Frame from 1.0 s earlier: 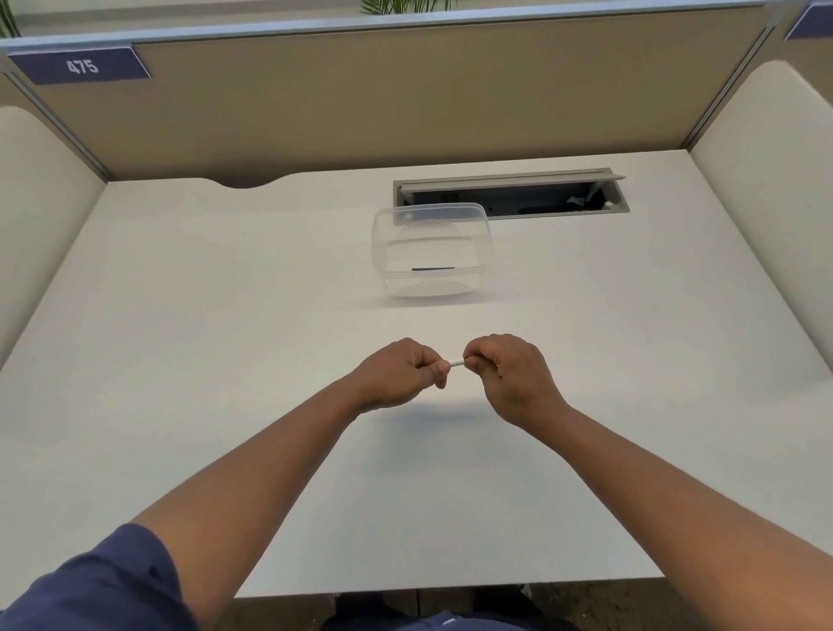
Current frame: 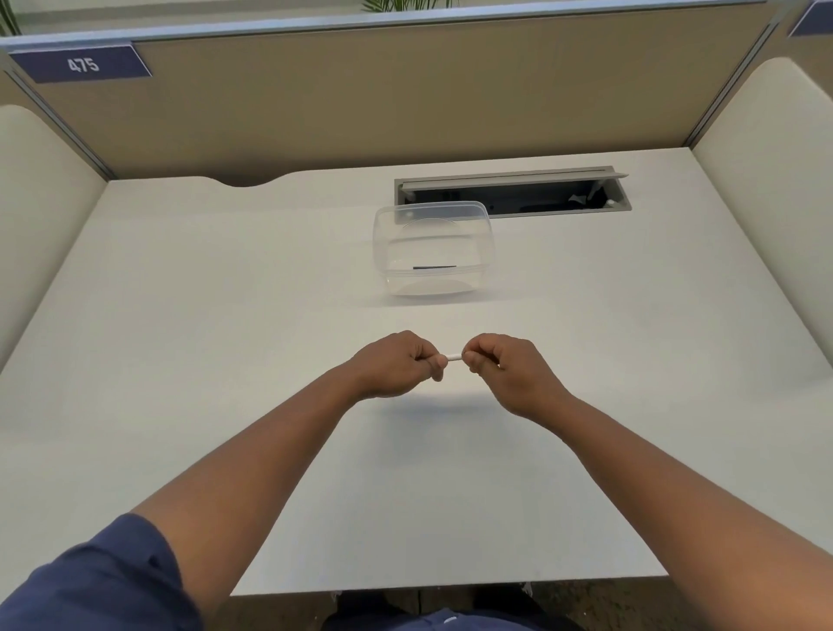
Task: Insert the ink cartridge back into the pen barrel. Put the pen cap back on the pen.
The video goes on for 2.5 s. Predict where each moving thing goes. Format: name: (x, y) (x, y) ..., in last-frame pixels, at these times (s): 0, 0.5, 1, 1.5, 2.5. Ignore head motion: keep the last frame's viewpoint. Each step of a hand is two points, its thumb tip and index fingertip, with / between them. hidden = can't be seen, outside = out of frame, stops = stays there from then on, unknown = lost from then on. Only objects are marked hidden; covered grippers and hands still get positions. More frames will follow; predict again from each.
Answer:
white pen: (454, 358) (433, 364) (438, 364) (453, 352) (448, 357)
black pen cap: hidden (361, 358) (366, 365) (401, 349) (401, 356)
left hand: (443, 357)/(438, 381) (449, 361)/(426, 377) (452, 364)/(439, 378) (402, 352)/(409, 357) (400, 363)/(408, 360)
right hand: (470, 354)/(469, 368) (483, 373)/(477, 378) (472, 360)/(468, 369) (495, 351)/(491, 353) (490, 358)/(482, 357)

